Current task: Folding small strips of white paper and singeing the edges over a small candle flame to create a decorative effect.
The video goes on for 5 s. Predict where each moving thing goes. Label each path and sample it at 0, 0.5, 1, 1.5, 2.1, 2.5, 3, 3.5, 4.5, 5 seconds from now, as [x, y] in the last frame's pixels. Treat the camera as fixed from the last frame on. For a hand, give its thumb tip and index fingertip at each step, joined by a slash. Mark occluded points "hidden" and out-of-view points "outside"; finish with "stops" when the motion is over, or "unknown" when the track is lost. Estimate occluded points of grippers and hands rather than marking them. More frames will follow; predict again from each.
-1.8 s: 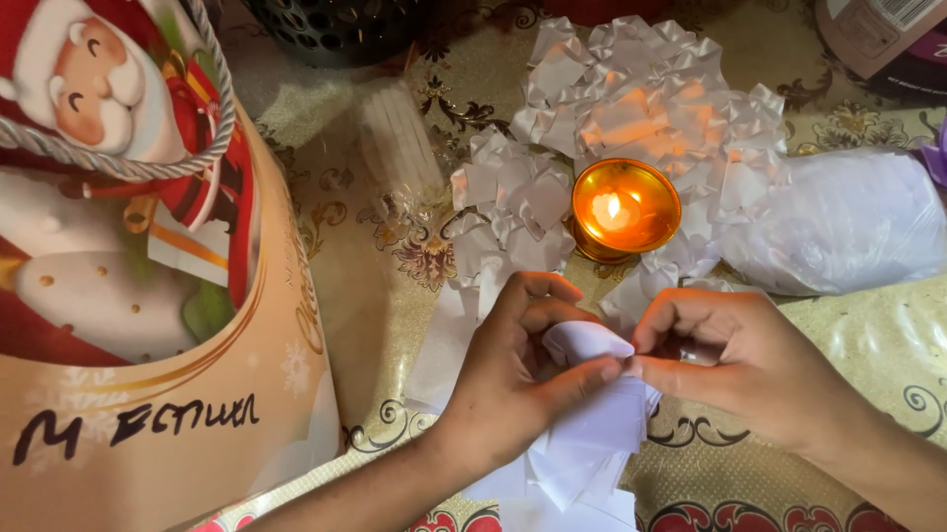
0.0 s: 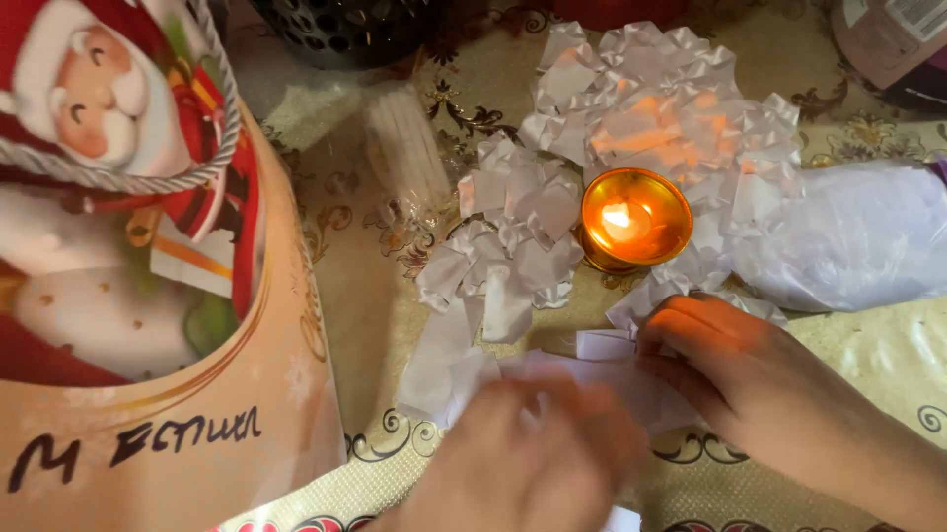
white paper strip: hidden [603, 385] [611, 369] [598, 410] [598, 380] [610, 369] [589, 372] [652, 461] [613, 395] [608, 351]
left hand: [585, 421]/[607, 389] [550, 384]/[556, 361] [544, 388]/[557, 372] [565, 409]/[582, 352] [557, 363]/[565, 352] [520, 360]/[547, 360] [551, 389]/[569, 381] [599, 457]/[598, 460] [612, 410]/[597, 392] [600, 402]/[597, 395]
right hand: [653, 366]/[647, 366] [625, 414]/[622, 364] [658, 368]/[641, 350] [656, 450]/[627, 401] [651, 385]/[647, 374] [681, 424]/[661, 372] [661, 392]/[641, 383] [722, 456]/[711, 462] [669, 423]/[653, 397] [679, 387]/[666, 352]

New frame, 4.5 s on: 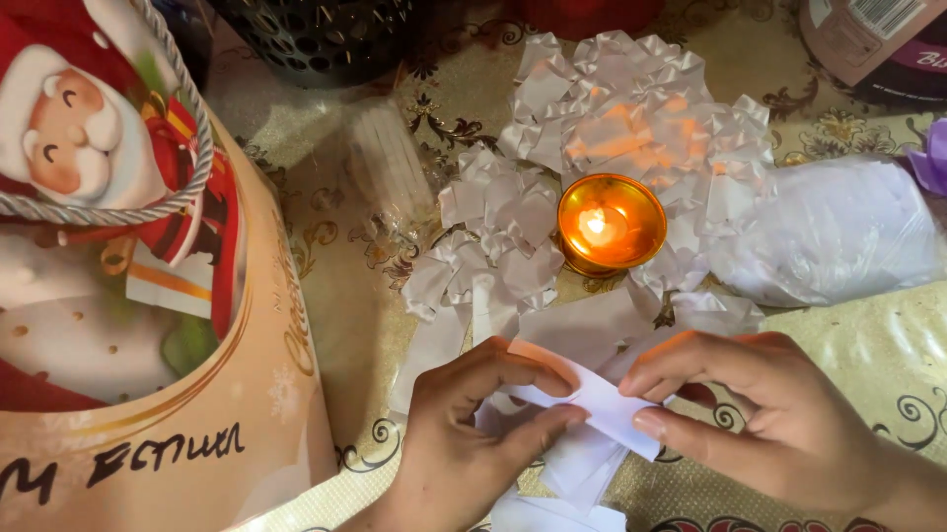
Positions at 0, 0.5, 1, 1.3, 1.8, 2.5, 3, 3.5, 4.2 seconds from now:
white paper strip: [586, 396] [583, 353] [578, 385] [590, 383] [585, 326] [569, 336] [551, 339] stops
left hand: [584, 411]/[569, 394] [573, 403]/[569, 397] [554, 384]/[561, 385] [547, 385]/[554, 383] [582, 421]/[590, 412] [577, 410]/[592, 389] [576, 408]/[583, 396] [572, 398]/[555, 399] [566, 395]/[549, 402]
right hand: [643, 422]/[626, 397] [654, 386]/[641, 352] [629, 408]/[616, 381] [633, 391]/[623, 370] [652, 357]/[649, 326] [621, 378]/[629, 385] [613, 392]/[609, 395] [605, 405]/[601, 408] [608, 407]/[583, 402]

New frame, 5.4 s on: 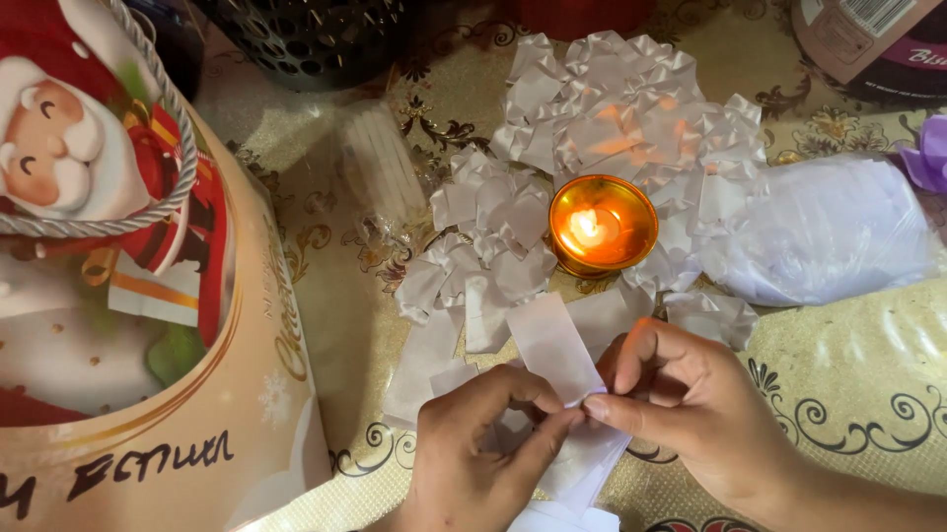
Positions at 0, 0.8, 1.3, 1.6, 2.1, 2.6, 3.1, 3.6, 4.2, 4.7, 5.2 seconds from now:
white paper strip: [555, 352] [545, 362] [583, 363] [650, 331] [644, 278] [647, 274] [593, 304] [559, 333] [581, 335] [590, 269] [612, 272]
left hand: [574, 412]/[554, 420] [561, 398]/[498, 440] [565, 400]/[568, 337] [589, 433]/[597, 395] [577, 426]/[587, 428] [569, 416]/[582, 416] [522, 352]/[550, 290] [554, 354]/[575, 346] [566, 308]/[574, 293] [562, 299]/[571, 269] [570, 319]/[598, 263]
right hand: [594, 410]/[629, 391] [595, 406]/[586, 387] [628, 389]/[621, 373] [649, 321]/[645, 303] [645, 239]/[641, 239] [641, 235]/[633, 240] [651, 338]/[656, 329] [600, 328]/[611, 330] [616, 335]/[628, 328] [633, 308]/[606, 301] [621, 333]/[618, 320]

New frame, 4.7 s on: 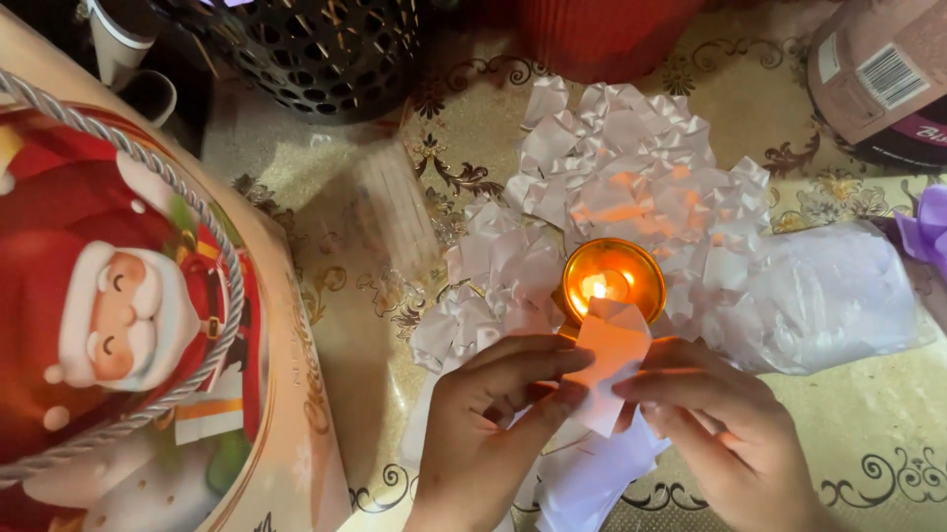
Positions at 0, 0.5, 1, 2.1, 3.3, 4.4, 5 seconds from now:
white paper strip: [607, 362] [627, 368] [659, 369] [640, 368] [592, 377] [663, 304] [662, 309]
left hand: [580, 392]/[589, 362] [587, 414]/[618, 375] [606, 416]/[636, 386] [640, 432]/[641, 394] [616, 423]/[550, 418] [694, 478]/[647, 482] [691, 484]/[642, 482]
right hand: [645, 403]/[621, 395] [632, 420]/[629, 408] [651, 418]/[715, 403] [661, 414]/[685, 364] [624, 433]/[630, 423] [655, 298]/[660, 296] [641, 305]/[643, 303]

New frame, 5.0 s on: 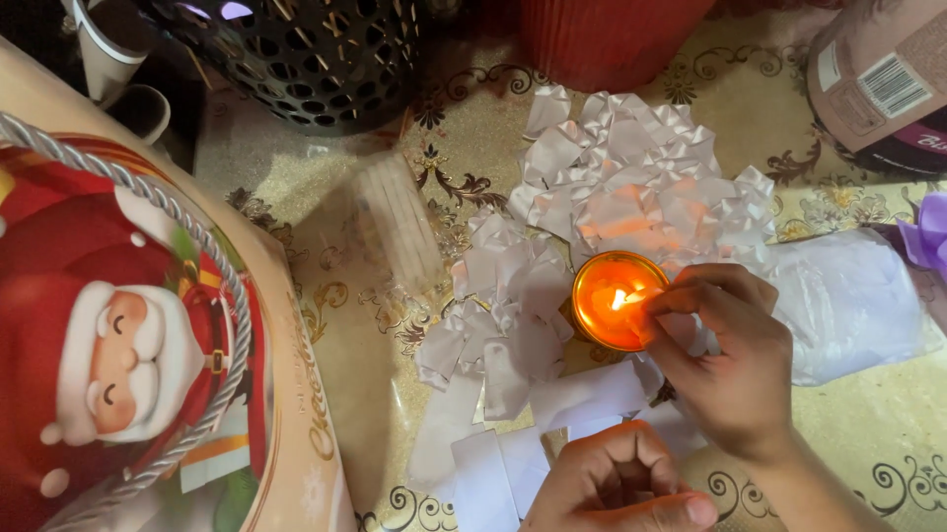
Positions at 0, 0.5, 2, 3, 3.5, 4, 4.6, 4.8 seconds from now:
white paper strip: [673, 322] [707, 351] [613, 396] [707, 413] hidden hidden hidden hidden
white paper strip: [587, 396] [587, 396] hidden [613, 396] [621, 399] [609, 379] [592, 378] [606, 416]
left hand: [713, 505]/[662, 502] [667, 446]/[665, 447] [642, 436]/[606, 378] [556, 424]/[565, 388] [589, 407]/[600, 398] [586, 411]/[595, 396] [628, 420]/[632, 406] [661, 451]/[668, 418]
right hand: [651, 318]/[654, 316] [685, 362]/[698, 354] [665, 437]/[675, 427] [766, 401]/[744, 403] [669, 422]/[647, 399] [693, 415]/[691, 394] [657, 440]/[670, 417] [699, 424]/[703, 408]

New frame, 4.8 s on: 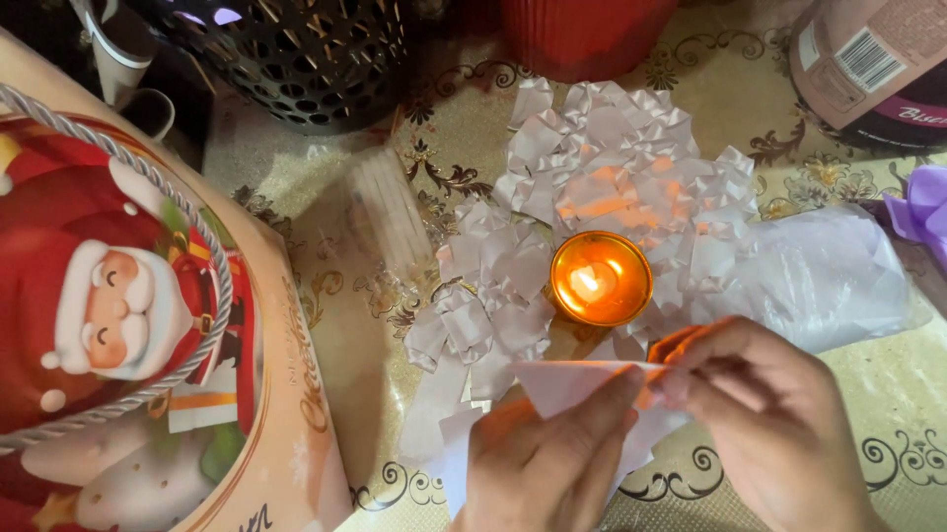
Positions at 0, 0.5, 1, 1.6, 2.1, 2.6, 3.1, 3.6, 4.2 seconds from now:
white paper strip: [580, 384] [576, 338] [565, 354] [593, 342] [580, 336] [605, 347] [571, 373] [615, 357] [631, 331]
left hand: [627, 411]/[627, 375] [612, 406]/[613, 391] [600, 393]/[565, 393] [616, 401]/[602, 389] [614, 395]/[593, 403] [620, 403]/[600, 398] [605, 399]/[585, 422] [632, 411]/[631, 360] [636, 406]/[654, 371]
right hand: [671, 391]/[675, 374] [657, 394]/[670, 393] [647, 408]/[651, 397] [648, 401]/[627, 408] [635, 404]/[629, 391] [639, 405]/[675, 385] [617, 416]/[615, 380] [669, 374]/[664, 364] [640, 317]/[641, 312]

